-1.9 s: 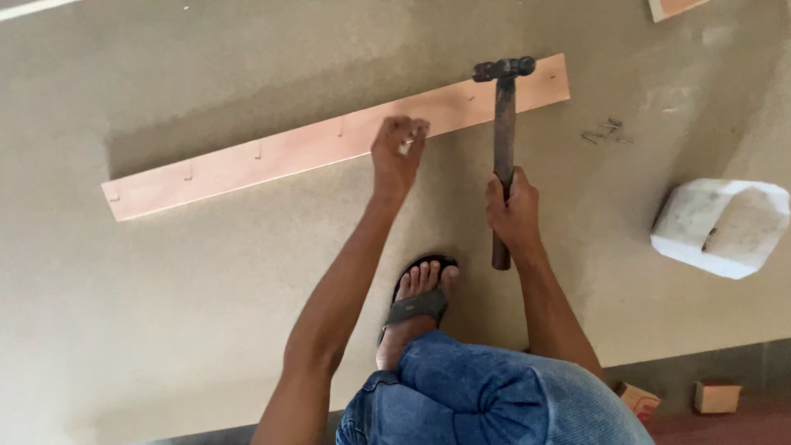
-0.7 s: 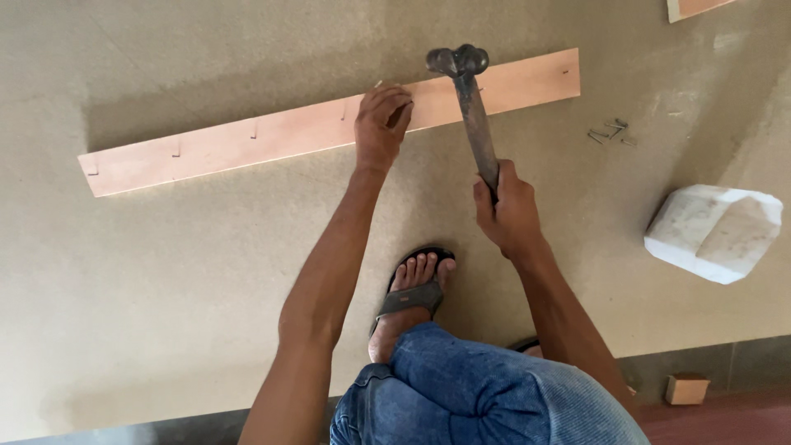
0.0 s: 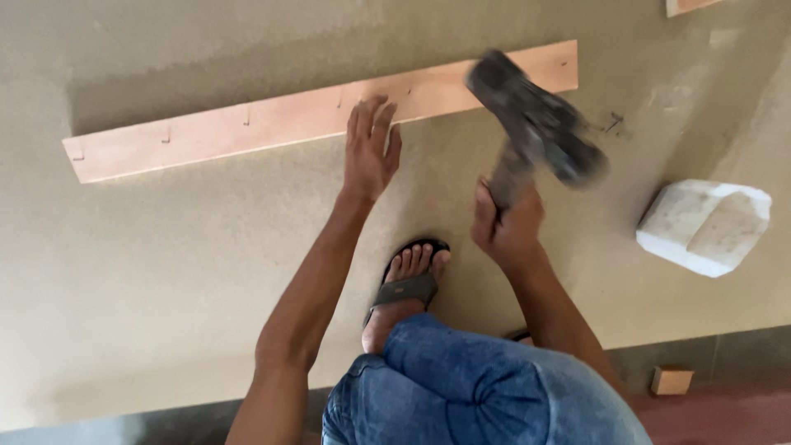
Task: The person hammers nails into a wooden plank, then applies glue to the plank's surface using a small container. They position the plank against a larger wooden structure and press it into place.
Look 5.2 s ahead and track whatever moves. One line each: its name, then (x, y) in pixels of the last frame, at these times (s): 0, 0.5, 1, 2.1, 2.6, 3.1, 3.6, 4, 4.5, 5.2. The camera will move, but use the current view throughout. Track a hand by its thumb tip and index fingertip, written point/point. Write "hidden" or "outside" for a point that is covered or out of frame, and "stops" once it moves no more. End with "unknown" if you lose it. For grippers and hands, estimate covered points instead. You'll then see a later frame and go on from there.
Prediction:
long wooden plank: (328, 112) (328, 112) (328, 112) (328, 112) (328, 112) (328, 112) (328, 112) (328, 112) (328, 112) (426, 138)
ball-peen hammer: (517, 163) (553, 191) (522, 132) (645, 179) (645, 179) (645, 179) (645, 179) (645, 179) (645, 179) (626, 361)
white plastic nail container: (704, 226) (704, 226) (704, 226) (704, 226) (704, 226) (707, 222) (689, 270) outside hidden hidden
small bunch of loose nails: (612, 124) (612, 124) (612, 124) (600, 137) (610, 182) hidden hidden hidden hidden hidden
left hand: (395, 129)/(391, 105) (382, 149)/(386, 120) (414, 162)/(424, 130) (555, 144)/(554, 137) (605, 194)/(616, 169) (621, 193)/(633, 177) (647, 248)/(650, 241) (653, 271)/(657, 264) (635, 328)/(641, 323) (495, 196)/(528, 157)
right hand: (483, 189)/(488, 181) (490, 193)/(494, 181) (505, 163)/(512, 168) (598, 146)/(608, 143) (613, 176)/(613, 172) (741, 226)/(742, 224) (710, 322)/(693, 321) outside (685, 412)/(672, 399) (588, 352)/(630, 362)

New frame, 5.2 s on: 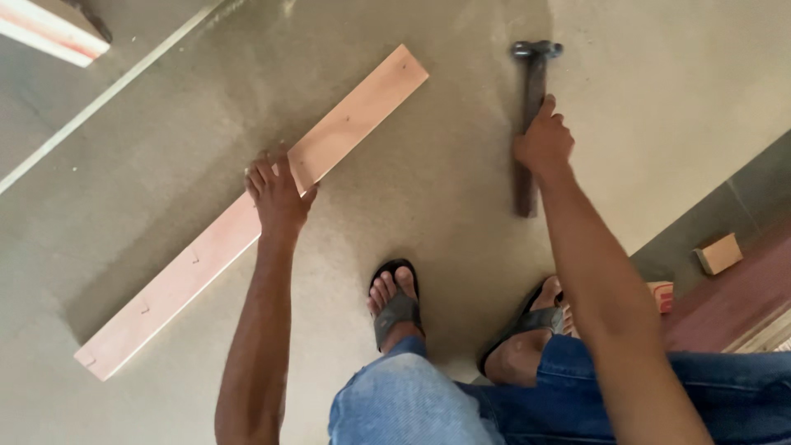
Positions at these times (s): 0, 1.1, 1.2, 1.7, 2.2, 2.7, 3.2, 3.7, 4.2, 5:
long wooden plank: (253, 215) (316, 205) (301, 197) (191, 288) stops
ball-peen hammer: (533, 121) (243, 89) stops
flat brown stone slab: (548, 217) (548, 217) (548, 217) (554, 213) (561, 197) (434, 83) (297, 180) (321, 85) (365, 41) (365, 41)
yellow glue tub: (531, 194) (531, 194) (531, 194) (531, 194) (473, 157) (396, 109) (350, 138) (306, 166) (294, 165) (195, 173)
left hand: (316, 187)/(281, 146) (364, 143)/(341, 130) (363, 125)/(340, 97) (492, 149)/(496, 128) (441, 147)/(443, 133) (359, 170)/(354, 155) (345, 207)/(282, 189) (319, 180)/(266, 173) (322, 181)/(260, 172) (235, 186)/(143, 198)
right hand: (522, 140)/(553, 99) (519, 148)/(536, 130) (553, 130)/(568, 119) (577, 213)/(605, 217) (575, 197)/(577, 190) (447, 72)/(454, 50) (307, 172)/(292, 113) (328, 117)/(327, 24) (348, 158)/(325, 81) (251, 198)/(218, 147)

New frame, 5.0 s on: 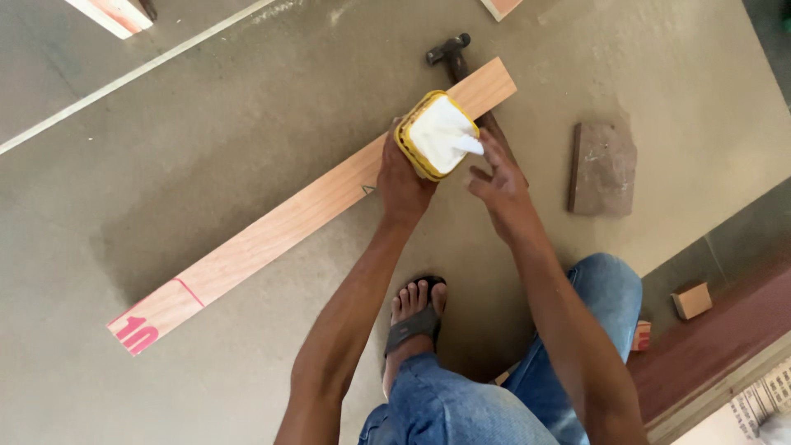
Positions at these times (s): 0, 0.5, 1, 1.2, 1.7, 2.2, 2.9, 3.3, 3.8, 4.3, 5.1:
yellow glue tub: (438, 136) (369, 134) (353, 136) (364, 152) (481, 210) (476, 213) (476, 213) (476, 213) (476, 213) (455, 197) (340, 142)
left hand: (443, 164)/(403, 120) (390, 152)/(351, 128) (384, 158)/(337, 132) (381, 171)/(349, 143) (447, 229)/(436, 189) (238, 273)/(180, 279) (479, 128)/(449, 87) (525, 108)/(515, 65) (426, 211)/(428, 165) (456, 223)/(430, 178) (367, 163)/(314, 134)
right hand: (468, 181)/(472, 136) (497, 90)/(513, 61) (472, 102)/(488, 61) (464, 133)/(480, 97) (493, 155)/(503, 123) (450, 150)/(454, 116) (609, 124)/(608, 104) (623, 117)/(609, 109) (608, 127)/(572, 112) (528, 94)/(525, 77) (484, 89)/(509, 63)

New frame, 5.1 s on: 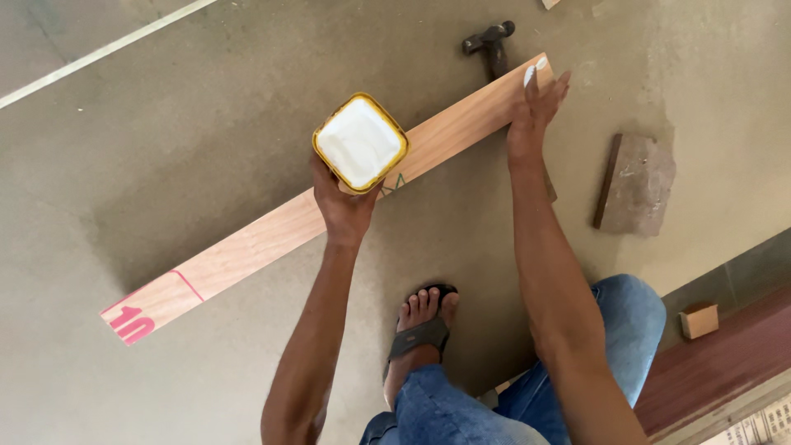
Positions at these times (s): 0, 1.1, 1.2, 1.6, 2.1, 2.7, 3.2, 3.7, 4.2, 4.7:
yellow glue tub: (360, 143) (309, 175) (302, 176) (295, 180) (345, 170) (403, 124) (385, 139) (376, 147) (361, 158) (352, 158)
left hand: (387, 171)/(332, 135) (337, 197)/(275, 172) (332, 198)/(268, 175) (326, 202)/(259, 182) (280, 195)/(311, 148) (413, 156)/(353, 119) (403, 166)/(356, 132) (395, 176)/(342, 142) (380, 184)/(327, 156) (371, 185)/(310, 161)
right hand: (521, 93)/(551, 65) (418, 149)/(452, 111) (411, 154)/(444, 116) (377, 180)/(411, 138) (356, 239)/(358, 169) (456, 196)/(456, 133) (538, 123)/(575, 88) (505, 137)/(533, 101) (446, 168)/(481, 127) (403, 205)/(434, 155)

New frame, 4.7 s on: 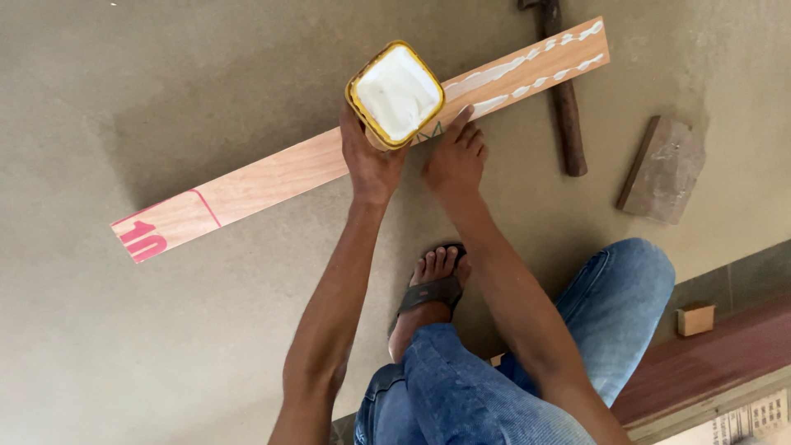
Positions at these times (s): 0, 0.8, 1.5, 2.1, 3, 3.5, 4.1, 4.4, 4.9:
yellow glue tub: (395, 95) (420, 117) (436, 85) (408, 94) (374, 96) (409, 117) (303, 213) (244, 201) (223, 175)
left hand: (410, 127)/(356, 88) (432, 139)/(389, 93) (446, 115)/(402, 71) (426, 124)/(376, 87) (398, 123)/(334, 94) (421, 149)/(366, 99) (341, 238)/(246, 231) (283, 229)/(183, 211) (258, 204)/(192, 160)
right hand: (431, 163)/(471, 112) (414, 182)/(440, 109) (557, 97)/(589, 57) (509, 98)/(551, 66) (414, 147)/(447, 98) (410, 189)/(437, 111) (368, 270)/(350, 206) (351, 279)/(325, 205) (432, 131)/(456, 101)

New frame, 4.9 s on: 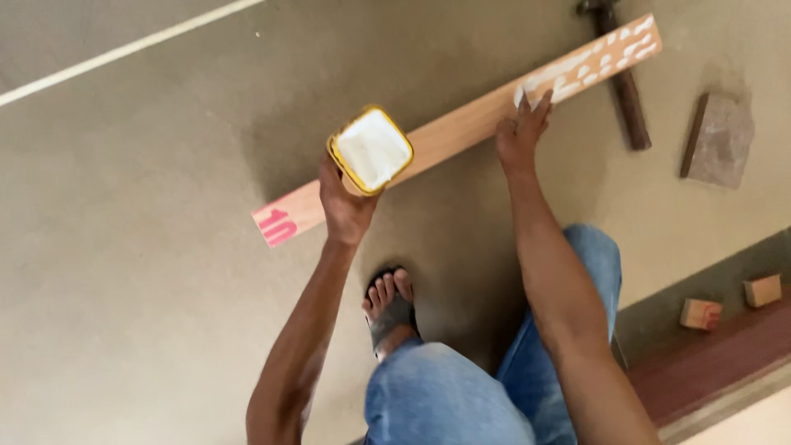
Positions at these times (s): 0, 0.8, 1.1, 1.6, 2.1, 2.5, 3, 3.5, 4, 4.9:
yellow glue tub: (370, 151) (339, 153) (322, 161) (311, 168) (314, 165) (324, 159) (353, 148) (360, 135) (371, 148) (353, 161)
left hand: (394, 176)/(349, 139) (361, 176)/(310, 147) (346, 182)/(291, 157) (338, 186)/(281, 163) (341, 183)/(282, 164) (287, 181)/(298, 152) (372, 177)/(314, 148) (380, 160)/(326, 133) (389, 172)/(341, 142) (370, 183)/(319, 159)
right hand: (506, 123)/(525, 95) (461, 133)/(489, 103) (433, 143)/(465, 111) (384, 170)/(419, 132) (363, 194)/(394, 149) (363, 192)/(373, 139) (363, 200)/(368, 144) (453, 171)/(469, 129) (501, 145)/(532, 116) (413, 193)/(441, 150)

